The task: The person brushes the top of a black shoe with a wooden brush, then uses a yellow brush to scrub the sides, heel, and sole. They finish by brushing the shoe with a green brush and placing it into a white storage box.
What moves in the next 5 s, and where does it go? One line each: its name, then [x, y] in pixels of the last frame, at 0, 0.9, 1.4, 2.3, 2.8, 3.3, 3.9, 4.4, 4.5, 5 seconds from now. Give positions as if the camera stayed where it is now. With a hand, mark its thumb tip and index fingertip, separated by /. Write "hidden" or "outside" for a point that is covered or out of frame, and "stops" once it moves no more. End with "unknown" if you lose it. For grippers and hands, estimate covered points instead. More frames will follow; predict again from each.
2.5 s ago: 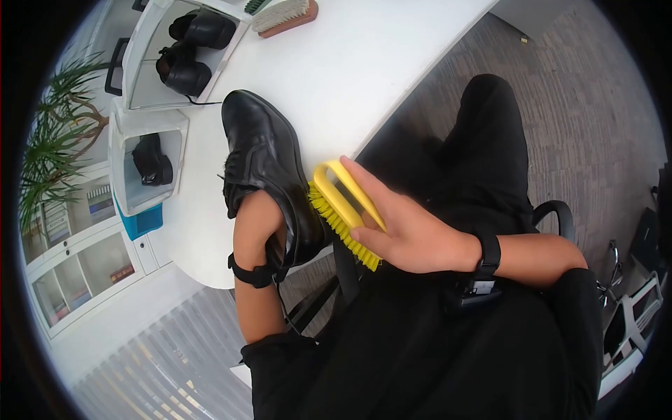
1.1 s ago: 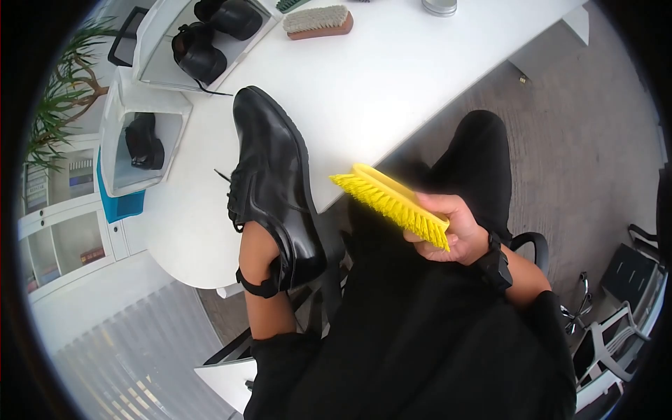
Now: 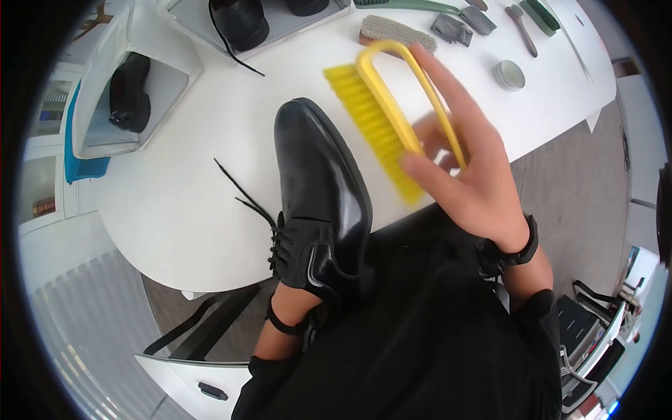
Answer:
black leather lace-up shoe: hidden hidden [330, 205] [320, 210] [326, 204] [320, 209] [316, 213] [314, 211] [314, 212] [308, 217]
yellow scrub brush with loop handle: [394, 118] [370, 172] [337, 90] [367, 179] [365, 147] [381, 181] [384, 205] [392, 230] [393, 234] [401, 256]
right hand: [408, 157]/[412, 58] [400, 212]/[374, 123] [374, 132]/[341, 32] [405, 228]/[373, 117] [397, 191]/[377, 93] [404, 226]/[399, 132] [402, 247]/[406, 161] [406, 262]/[419, 186] [408, 265]/[423, 191] [416, 283]/[424, 218]

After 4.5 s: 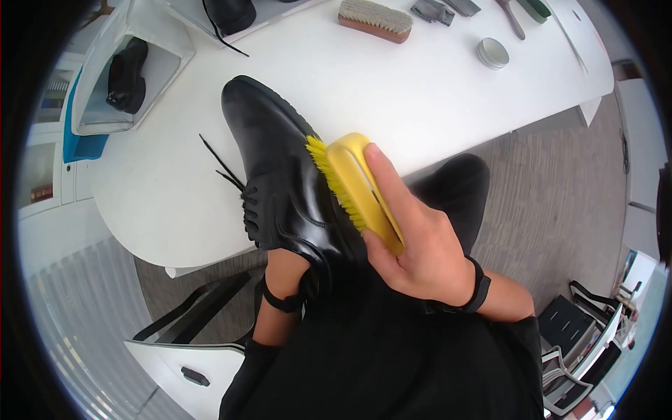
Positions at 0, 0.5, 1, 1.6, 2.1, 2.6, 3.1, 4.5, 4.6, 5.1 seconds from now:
black leather lace-up shoe: [288, 183] [282, 187] [281, 186] [282, 184] [285, 185] [286, 184] [294, 182] [279, 178] [278, 176] [269, 182]
yellow scrub brush with loop handle: [355, 192] [365, 218] [373, 236] [386, 253] [395, 268] [402, 280] [415, 290] [459, 139] [453, 130] [428, 123]
left hand: [323, 208]/[312, 176] [320, 204]/[312, 179] [318, 206]/[308, 179] [313, 208]/[296, 180] [313, 213]/[297, 184] [312, 211]/[298, 182] [318, 207]/[294, 174] [280, 209]/[254, 183] [281, 208]/[255, 182] [288, 206]/[264, 180]
right hand: [375, 232]/[380, 142] [386, 253]/[385, 172] [399, 271]/[382, 200] [407, 283]/[398, 215] [415, 297]/[403, 235] [421, 308]/[408, 251] [441, 313]/[420, 254] [455, 172]/[499, 91] [449, 158]/[491, 85] [437, 140]/[453, 81]

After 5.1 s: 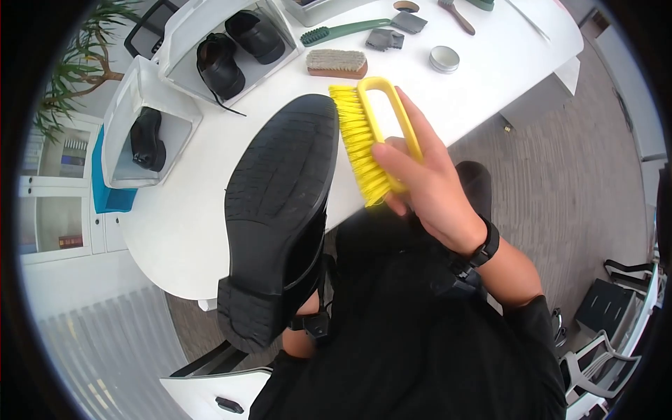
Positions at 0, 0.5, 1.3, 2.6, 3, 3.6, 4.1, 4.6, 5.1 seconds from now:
black leather lace-up shoe: [277, 215] [269, 209] [252, 198] [246, 192] [248, 191] [245, 193] [265, 183] [296, 201] [305, 201]
yellow scrub brush with loop handle: [374, 139] [359, 148] [334, 215] [332, 260] [338, 276] [409, 230] [425, 210] [348, 218] [328, 82]
left hand: [295, 233]/[273, 214] [298, 232]/[278, 212] [303, 232]/[285, 213] [299, 232]/[286, 214] [299, 228]/[286, 210] [257, 191]/[246, 176] [263, 214]/[261, 194] [307, 213]/[301, 197] [323, 233]/[302, 202]
right hand: [375, 149]/[392, 99] [357, 162]/[375, 109] [341, 239]/[345, 154] [351, 292]/[336, 199] [360, 302]/[337, 211] [433, 236]/[389, 191] [455, 205]/[400, 185] [374, 246]/[357, 168] [347, 112]/[328, 47]

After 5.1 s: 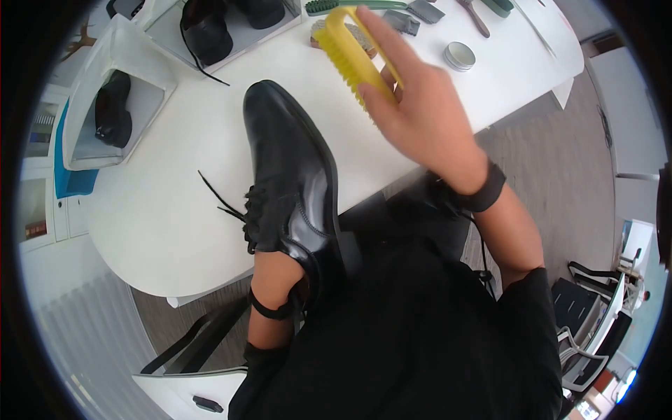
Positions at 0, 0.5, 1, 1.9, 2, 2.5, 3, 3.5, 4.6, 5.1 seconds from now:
black leather lace-up shoe: [296, 191] [295, 196] [298, 195] [297, 193] [296, 193] [296, 194] [295, 194] [292, 194] [289, 199] [284, 201]
yellow scrub brush with loop handle: [357, 58] [328, 67] [285, 65] [301, 87] [304, 90] [309, 98] [322, 112] [339, 133] [363, 183] [372, 219]
right hand: [371, 96]/[368, 18] [350, 89]/[332, 19] [303, 89]/[276, 30] [325, 118]/[296, 48] [328, 123]/[299, 51] [335, 128]/[310, 54] [351, 143]/[326, 68] [363, 167]/[344, 87] [382, 218]/[371, 134] [389, 251]/[381, 172]

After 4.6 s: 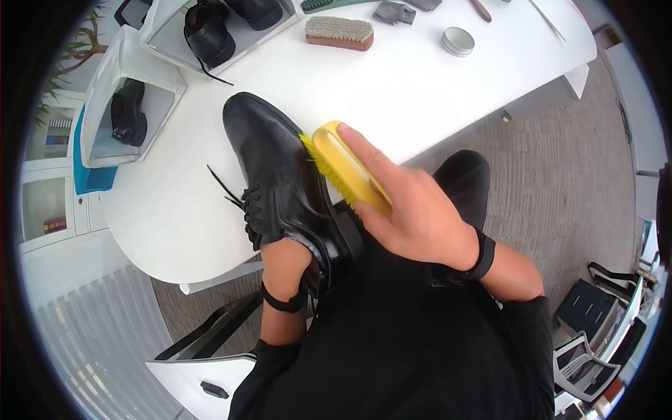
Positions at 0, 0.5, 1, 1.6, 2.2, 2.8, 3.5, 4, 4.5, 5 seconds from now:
black leather lace-up shoe: [287, 189] [282, 191] [280, 190] [279, 188] [281, 188] [287, 183] [293, 177] [309, 167] [317, 159] [267, 149]
yellow scrub brush with loop handle: [345, 170] [355, 204] [360, 224] [365, 236] [372, 248] [381, 260] [454, 132] [507, 50] [498, 37] [501, 40]
right hand: [370, 206]/[350, 121] [377, 240]/[363, 159] [385, 262]/[365, 183] [393, 274]/[374, 202] [398, 283]/[382, 216] [411, 295]/[392, 231] [464, 153]/[467, 94] [505, 49]/[512, 33] [503, 52]/[511, 33] [375, 92]/[372, 84]

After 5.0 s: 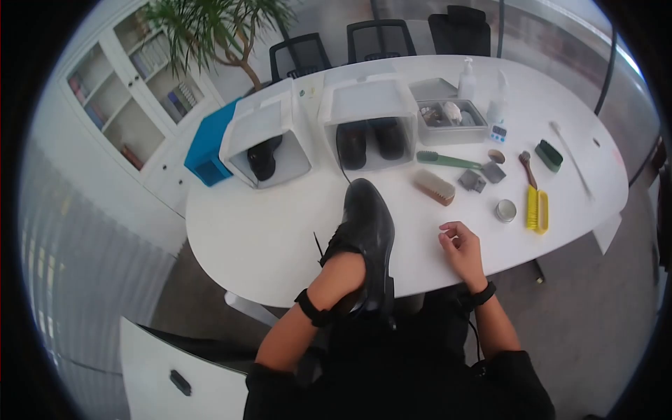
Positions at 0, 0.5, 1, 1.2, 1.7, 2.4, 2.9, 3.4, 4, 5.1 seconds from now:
black leather lace-up shoe: [365, 244] [373, 234] [374, 232] [373, 227] [375, 230] [373, 238] [374, 239] [362, 247] [350, 254] [331, 255]
left hand: [365, 263]/[365, 262] [378, 252]/[377, 253] [381, 245]/[380, 241] [379, 251]/[378, 247] [383, 248]/[382, 246] [377, 253]/[376, 253] [374, 255]/[378, 248] [372, 262]/[374, 244] [368, 276]/[367, 255] [333, 264]/[315, 254]

